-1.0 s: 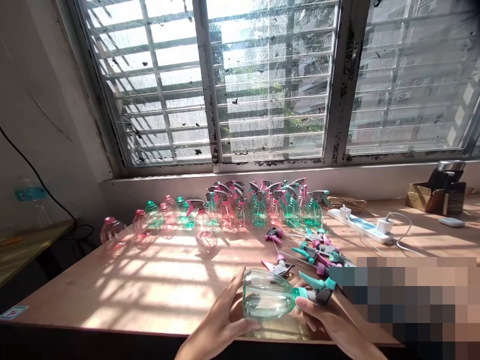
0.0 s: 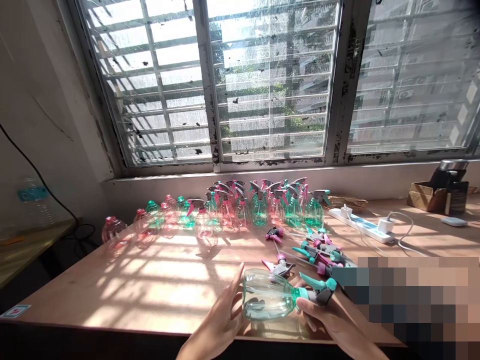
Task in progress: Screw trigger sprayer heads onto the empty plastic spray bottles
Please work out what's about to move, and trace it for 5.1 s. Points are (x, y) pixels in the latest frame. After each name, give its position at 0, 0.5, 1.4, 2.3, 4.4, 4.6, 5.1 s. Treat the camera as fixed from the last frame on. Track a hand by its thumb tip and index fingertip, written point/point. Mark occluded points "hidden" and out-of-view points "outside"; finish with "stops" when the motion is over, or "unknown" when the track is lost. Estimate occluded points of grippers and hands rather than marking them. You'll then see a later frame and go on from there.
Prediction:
left hand: (246, 314)/(238, 268) (253, 326)/(240, 266) (254, 325)/(241, 266) (253, 327)/(244, 270) (246, 317)/(247, 273) (247, 315)/(249, 274) (256, 330)/(248, 270)
right hand: (298, 296)/(301, 311) (298, 300)/(292, 295) (298, 297)/(295, 301) (299, 292)/(302, 307) (297, 295)/(301, 305) (296, 297)/(300, 301) (300, 291)/(299, 300)

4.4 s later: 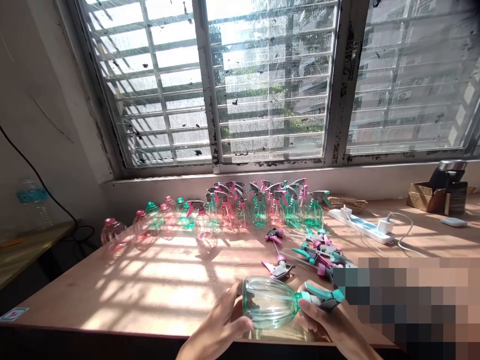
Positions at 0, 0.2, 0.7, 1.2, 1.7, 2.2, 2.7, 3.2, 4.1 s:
left hand: (247, 318)/(247, 275) (247, 316)/(249, 275) (257, 332)/(248, 271) (254, 331)/(243, 269) (254, 326)/(240, 268) (258, 338)/(247, 271) (253, 330)/(243, 271) stops

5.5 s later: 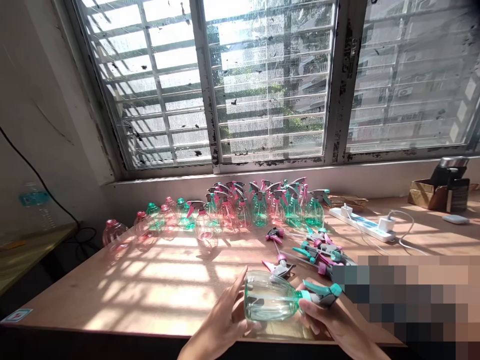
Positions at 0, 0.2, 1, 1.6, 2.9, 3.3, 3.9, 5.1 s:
right hand: (300, 299)/(300, 309) (300, 301)/(299, 301) (298, 301)/(298, 304) (300, 297)/(298, 302) (301, 295)/(300, 296) stops

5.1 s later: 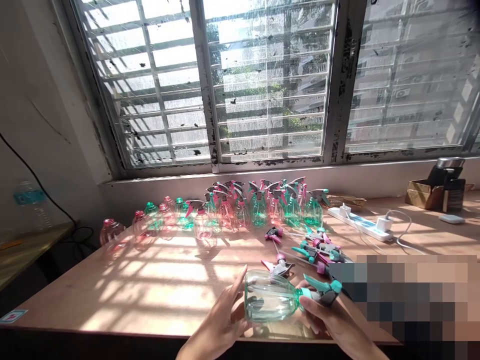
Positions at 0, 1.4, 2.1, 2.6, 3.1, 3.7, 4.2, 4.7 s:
left hand: (253, 325)/(241, 269) (254, 335)/(245, 273) (253, 326)/(244, 271) (252, 325)/(242, 270) (254, 330)/(242, 270) (255, 328)/(241, 269) (253, 329)/(244, 272) (256, 337)/(248, 277)
right hand: (302, 295)/(299, 297) (302, 295)/(299, 298) (302, 294)/(299, 295) (303, 293)/(298, 297) (302, 297)/(304, 313) (304, 299)/(304, 312) (304, 295)/(303, 306) unknown

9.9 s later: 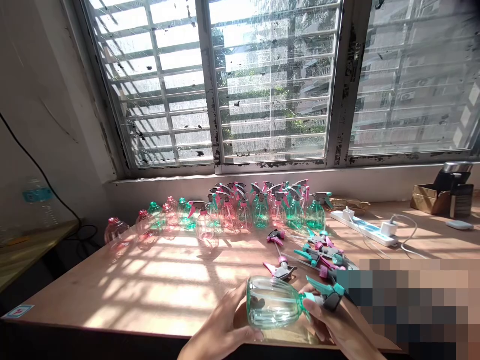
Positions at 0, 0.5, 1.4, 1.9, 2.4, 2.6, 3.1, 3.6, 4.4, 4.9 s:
left hand: (256, 337)/(249, 275) (255, 335)/(249, 276) (255, 335)/(245, 273) (256, 336)/(244, 272) (257, 337)/(245, 271) (257, 340)/(248, 276) (257, 335)/(245, 272) (255, 326)/(244, 271) (255, 333)/(246, 275) (255, 332)/(246, 275)

